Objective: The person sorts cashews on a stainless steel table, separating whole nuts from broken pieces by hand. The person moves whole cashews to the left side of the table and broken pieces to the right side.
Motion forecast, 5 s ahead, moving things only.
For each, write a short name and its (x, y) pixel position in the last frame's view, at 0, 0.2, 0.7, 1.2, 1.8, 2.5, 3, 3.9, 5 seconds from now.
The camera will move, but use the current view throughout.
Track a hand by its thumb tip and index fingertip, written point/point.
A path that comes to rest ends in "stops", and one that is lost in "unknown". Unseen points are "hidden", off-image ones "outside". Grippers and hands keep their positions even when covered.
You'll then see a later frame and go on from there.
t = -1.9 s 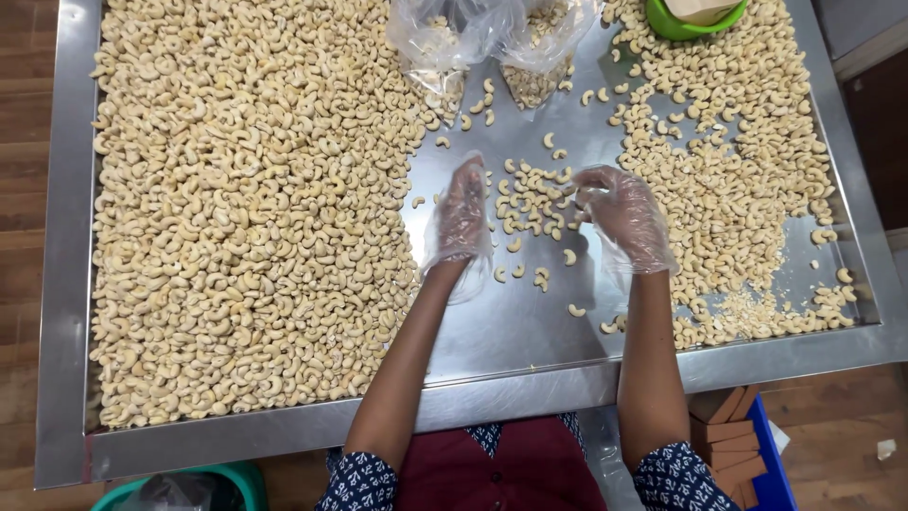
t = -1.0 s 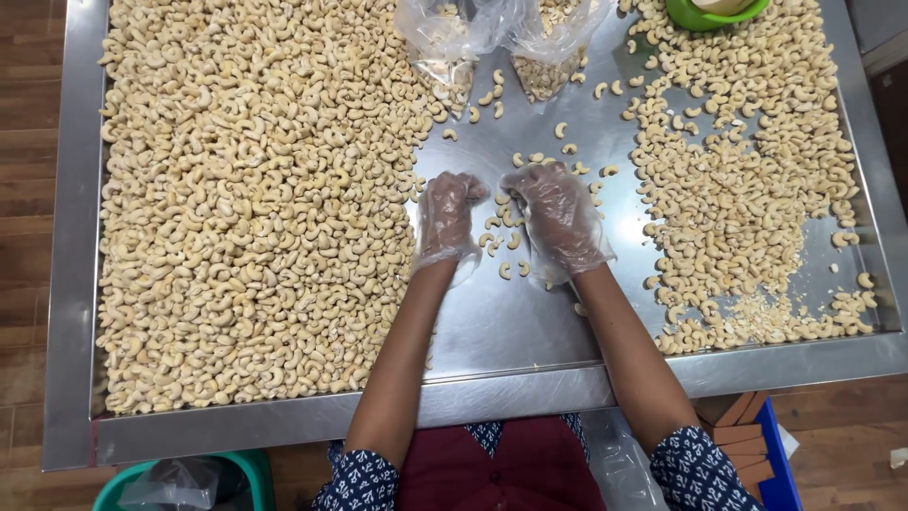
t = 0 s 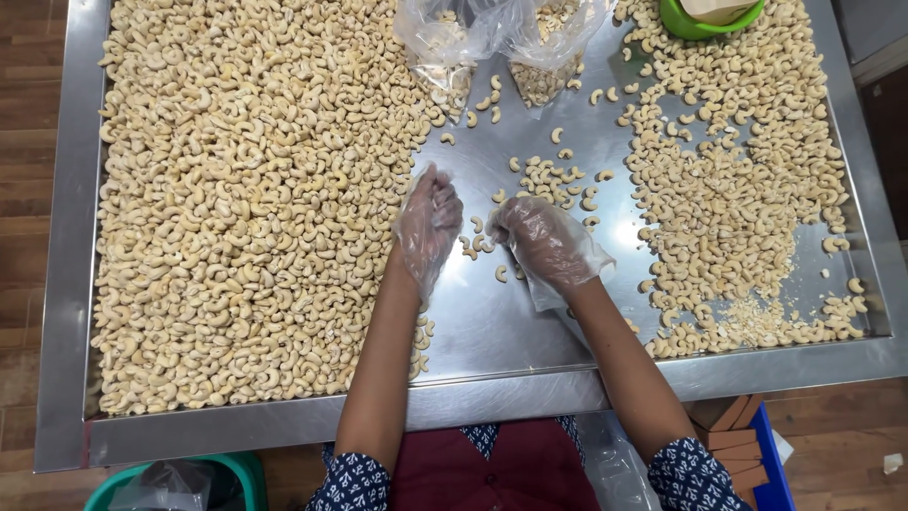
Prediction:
small bunch of cashews: (542, 187) (530, 204) stops
left hand: (430, 167)/(443, 180) (431, 171)/(438, 165) (427, 167)/(438, 161) (420, 160)/(438, 164) (423, 163)/(440, 168) (457, 165)/(473, 174) (519, 208)/(511, 195) (509, 195)/(509, 188) (490, 180)/(494, 185)
right hand: (496, 213)/(497, 233) (554, 195)/(542, 177) (573, 224)/(560, 210) (575, 185)/(569, 176) (575, 176)/(569, 159) (553, 176)/(549, 177) (521, 196)/(517, 187) (506, 192)/(503, 184) (518, 193)/(513, 192)

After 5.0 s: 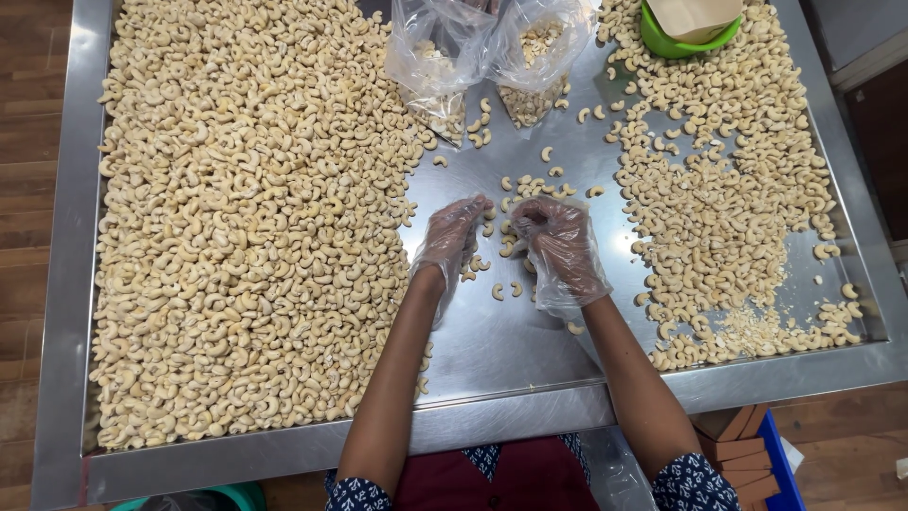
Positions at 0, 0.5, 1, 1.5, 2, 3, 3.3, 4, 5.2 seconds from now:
right hand: (514, 213)/(509, 212) (520, 206)/(517, 202) (526, 193)/(531, 187) (525, 200)/(531, 184) (523, 200)/(524, 194) (525, 200)/(527, 190) (527, 195)/(533, 187) (536, 193)/(531, 183) (524, 191)/(524, 187)

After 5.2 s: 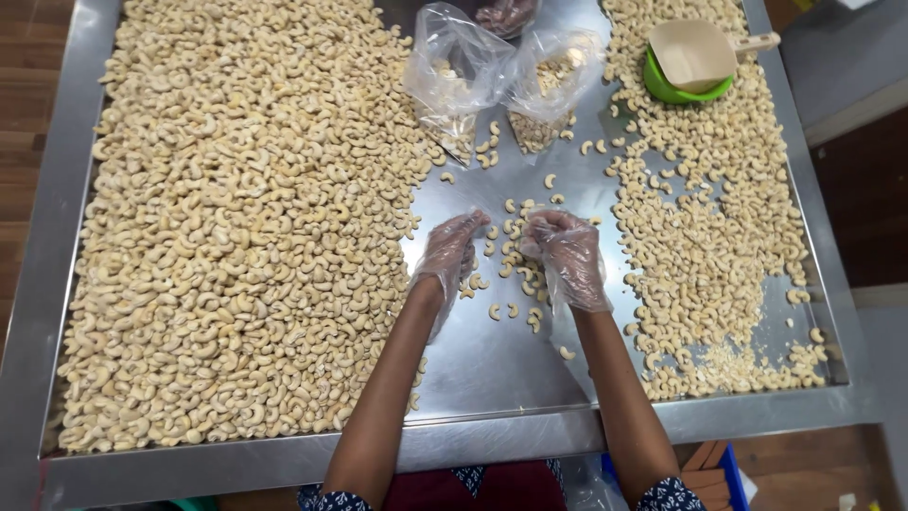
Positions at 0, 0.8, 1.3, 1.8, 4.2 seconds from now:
left hand: (481, 214)/(487, 222) (480, 217)/(487, 223) (390, 39)/(392, 48) (589, 302)/(575, 283) (473, 259)/(479, 272)
right hand: (528, 216)/(527, 212) (533, 226)/(540, 213) (603, 231)/(606, 253) (667, 215)/(651, 221) (480, 234)/(480, 234)

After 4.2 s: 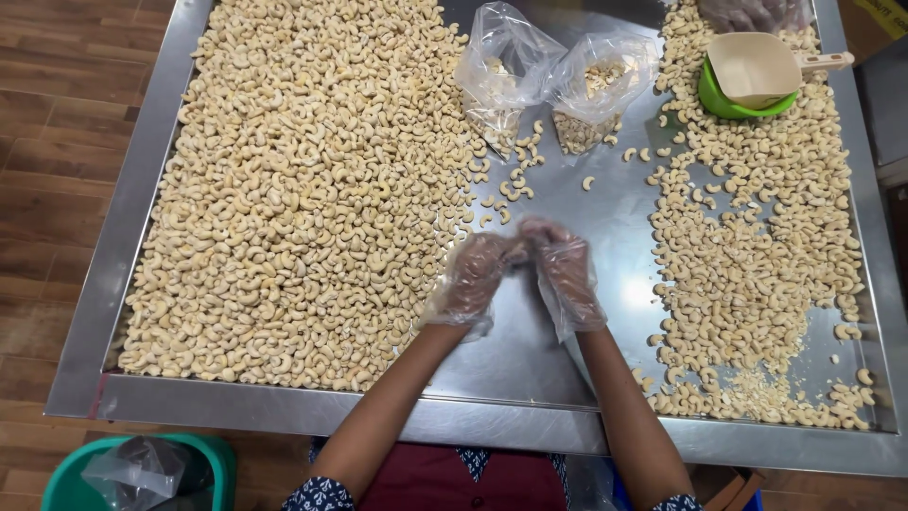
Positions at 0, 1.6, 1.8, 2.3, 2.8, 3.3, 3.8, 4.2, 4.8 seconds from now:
left hand: (509, 249)/(513, 263) (326, 180)/(337, 156) (348, 185)/(352, 167) (556, 291)/(539, 288) (545, 285)/(530, 277) (593, 320)/(593, 272) (409, 163)/(420, 135) (330, 133)/(323, 90) (366, 135)/(364, 125)
right hand: (518, 222)/(518, 223) (575, 210)/(569, 205) (572, 209)/(571, 209) (578, 215)/(572, 220) (587, 211)/(588, 205) (624, 204)/(619, 197) (611, 206)/(606, 202) (616, 203)/(613, 202) (596, 208)/(596, 210)

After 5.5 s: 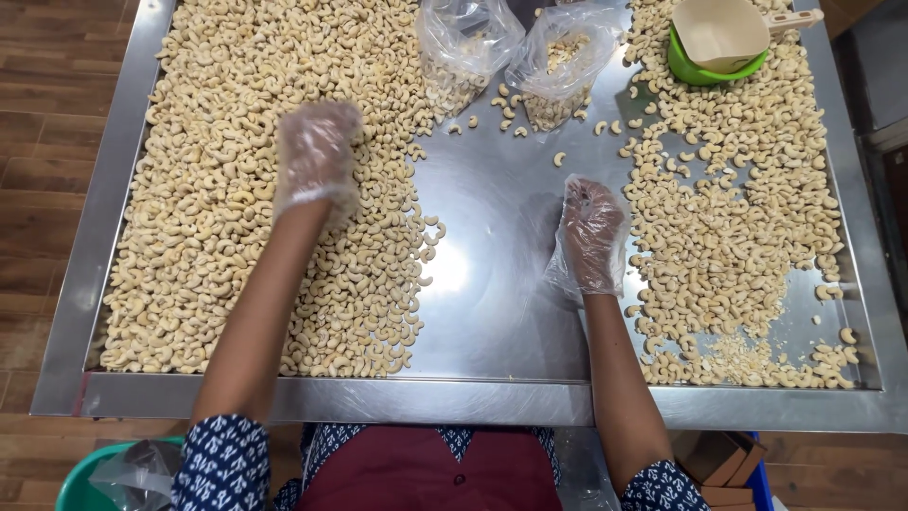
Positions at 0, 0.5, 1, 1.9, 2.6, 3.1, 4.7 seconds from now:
left hand: (354, 136)/(342, 127) (447, 66)/(428, 27) (585, 206)/(559, 150) (556, 137)/(523, 102) (575, 155)/(537, 91) (589, 147)/(552, 93) (422, 147)/(420, 125)
right hand: (571, 180)/(570, 185) (576, 184)/(572, 187) (590, 187)/(588, 187) (579, 189)/(572, 201) (568, 194)/(572, 208) stops

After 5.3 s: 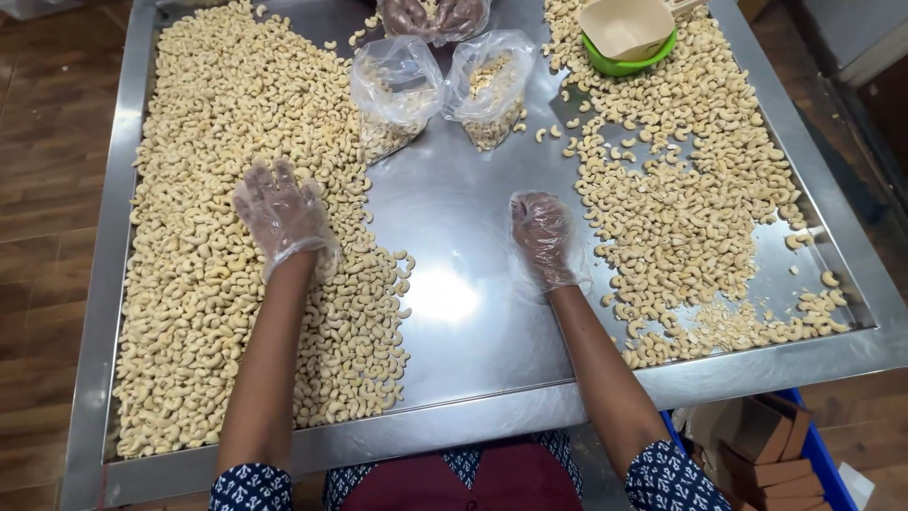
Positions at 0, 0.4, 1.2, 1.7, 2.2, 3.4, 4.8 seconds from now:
left hand: (309, 184)/(281, 161) (504, 266)/(484, 231) (446, 229)/(436, 220) (460, 237)/(454, 248) (518, 240)/(538, 222) (461, 306)/(480, 288) (492, 290)/(538, 267)
right hand: (514, 203)/(523, 217) (515, 203)/(522, 215) (513, 207)/(524, 215) (511, 210)/(521, 217) (512, 216)/(524, 224) (516, 211)/(527, 221) (561, 229)/(523, 200)

